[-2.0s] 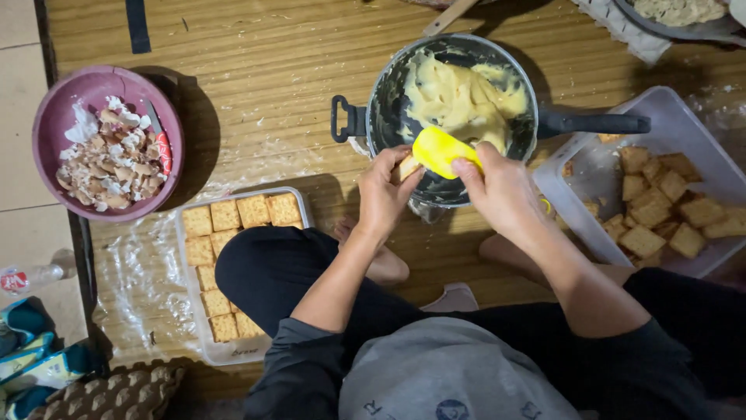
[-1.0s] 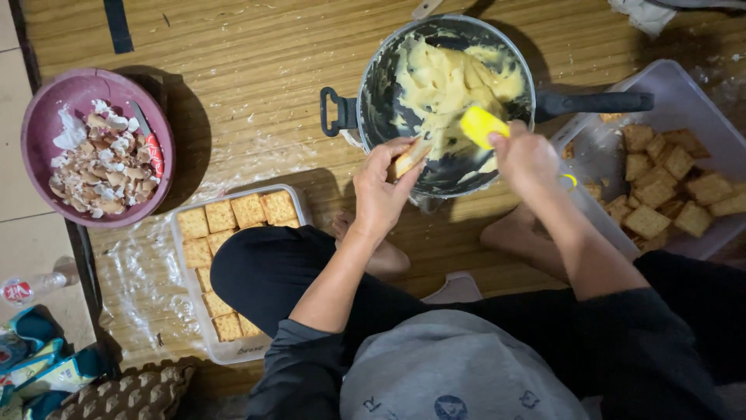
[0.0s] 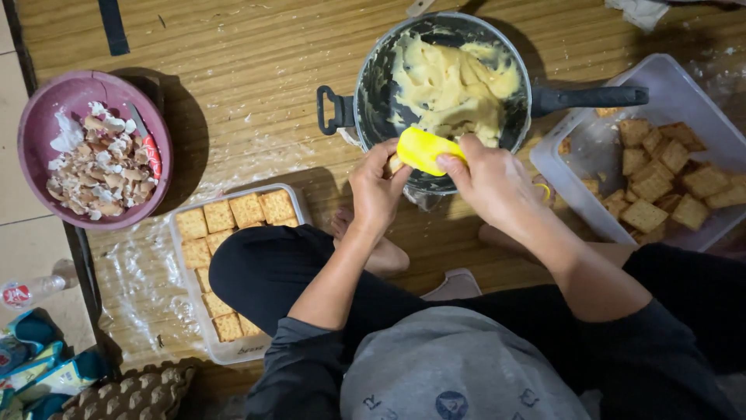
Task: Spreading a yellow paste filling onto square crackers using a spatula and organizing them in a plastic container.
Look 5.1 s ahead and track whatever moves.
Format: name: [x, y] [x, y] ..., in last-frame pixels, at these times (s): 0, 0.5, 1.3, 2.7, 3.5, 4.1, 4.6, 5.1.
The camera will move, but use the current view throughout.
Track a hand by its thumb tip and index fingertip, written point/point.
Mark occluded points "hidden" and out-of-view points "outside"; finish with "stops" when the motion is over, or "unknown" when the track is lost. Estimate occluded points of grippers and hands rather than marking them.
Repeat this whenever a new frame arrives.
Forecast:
yellow spatula: [432, 153] [501, 128] [449, 143] [490, 125] [486, 134] [493, 132] [439, 148] [514, 135]
filled cracker sandwich: [396, 162] [406, 148] [405, 156] [410, 152] [424, 151] [404, 147] [402, 159] [403, 151]
left hand: [417, 162]/[405, 145] [416, 158]/[401, 140] [423, 164]/[411, 147] [422, 160]/[408, 141] [432, 157]/[424, 140] [418, 155]/[402, 142] [412, 158]/[404, 149] [419, 158]/[399, 145]
right hand: [445, 157]/[464, 158] [505, 134]/[519, 141] [459, 150]/[476, 153] [491, 137]/[507, 145] [487, 142]/[502, 147] [496, 145]/[519, 158] [450, 157]/[472, 158] [522, 141]/[531, 149]

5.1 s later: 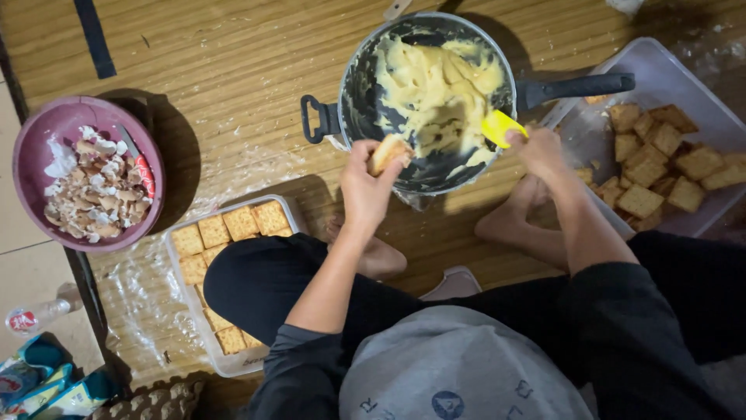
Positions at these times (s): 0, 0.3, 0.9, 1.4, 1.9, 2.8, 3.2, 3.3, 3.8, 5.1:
yellow spatula: [502, 128] [524, 137] [435, 145] [503, 126] [463, 133] [502, 127] [520, 128] [483, 125] [432, 148] [511, 126]
filled cracker sandwich: [388, 154] [396, 158] [394, 159] [393, 155] [391, 153] [394, 153] [398, 159] [397, 160] [393, 164] [125, 261]
left hand: [405, 161]/[384, 149] [413, 167]/[392, 146] [413, 163]/[398, 149] [399, 158]/[383, 145] [407, 160]/[391, 146] [404, 160]/[388, 145] [413, 172]/[391, 148] [413, 170]/[396, 150] [413, 167]/[397, 153] [132, 274]/[125, 247]
right hand: [511, 134]/[521, 141] [531, 137]/[548, 151] [446, 153]/[464, 154] [507, 138]/[517, 148] [472, 145]/[496, 146] [509, 132]/[521, 139] [524, 140]/[544, 146] [486, 139]/[506, 143] [441, 154]/[460, 156] [524, 131]/[546, 144]

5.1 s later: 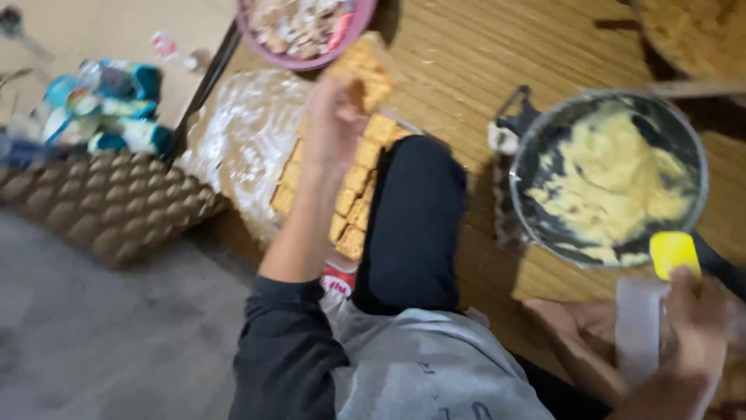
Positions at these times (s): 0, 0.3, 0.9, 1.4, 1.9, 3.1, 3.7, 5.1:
yellow spatula: [675, 257] [643, 246] [646, 269] [629, 268] [714, 288] outside outside outside
filled cracker sandwich: [364, 73] [337, 189] [381, 201] [383, 198] hidden hidden hidden hidden
handful of square crackers: hidden hidden hidden hidden hidden [709, 378] [724, 389] [684, 163]
left hand: [361, 87]/[370, 65] [316, 169]/[310, 170] [387, 176]/[386, 187] [380, 185]/[368, 188] [378, 159]/[382, 143] [680, 370]/[687, 357] [735, 407]/[722, 381] [685, 175]/[702, 140]
right hand: [689, 269]/[685, 295] [651, 256]/[653, 288] [653, 275]/[666, 296] [636, 275]/[648, 291] [732, 306]/[732, 319] outside outside outside

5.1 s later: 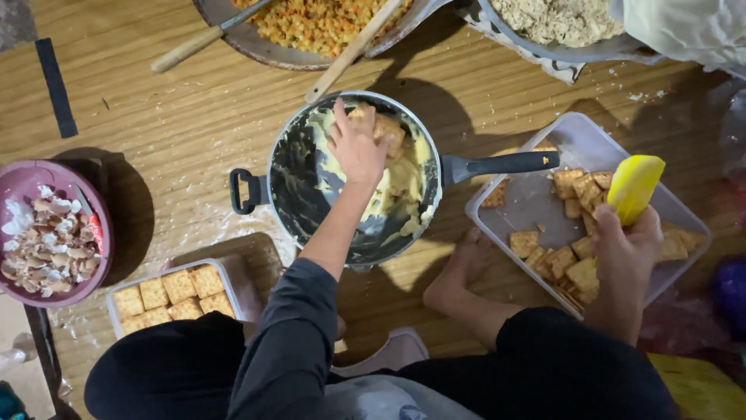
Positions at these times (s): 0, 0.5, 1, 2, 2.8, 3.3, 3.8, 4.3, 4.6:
yellow spatula: [633, 189] [576, 183] [448, 199] [410, 210] [324, 237] [305, 271] [342, 243] [301, 276] [348, 231]
handful of square crackers: [381, 131] [359, 126] [371, 137] stops
single square cracker: hidden hidden [269, 239] [240, 252] [275, 257] [273, 282] [263, 285] [286, 275] [205, 265]
left hand: [390, 138]/[371, 110] [392, 130]/[392, 128] [265, 246]/[260, 236] [233, 259]/[231, 244] [253, 260]/[266, 248] [254, 278]/[269, 265] [238, 283]/[254, 272] [262, 271]/[277, 260] [184, 276]/[191, 259]
right hand: [604, 206]/[612, 205] [588, 221]/[586, 223] [458, 206]/[478, 194] [412, 206]/[427, 208] [326, 255]/[336, 253] [333, 278]/[324, 266] [370, 261]/[367, 246] [330, 291]/[327, 279] [370, 244]/[371, 236]

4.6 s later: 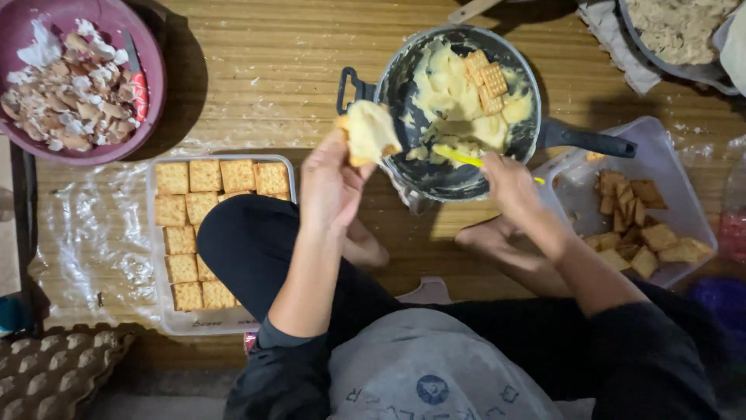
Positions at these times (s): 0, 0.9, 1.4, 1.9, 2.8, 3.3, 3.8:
yellow spatula: [462, 156] [404, 106] [437, 136] [398, 118] [411, 136] [452, 127] [452, 128]
single square cracker: [368, 133] [350, 132] [359, 138] [356, 129] [386, 140] [370, 135] [356, 135]
left hand: [342, 138]/[355, 123] [324, 133]/[334, 121] [331, 138]/[344, 128] [328, 130]/[339, 119] [359, 138]/[373, 130] [341, 138]/[355, 126] [331, 136]/[342, 130]
right hand: [484, 173]/[484, 167] [419, 118]/[418, 130] [445, 145]/[455, 152] [403, 127]/[406, 139] [434, 150]/[434, 143] [483, 154]/[486, 152] [463, 138]/[467, 142]

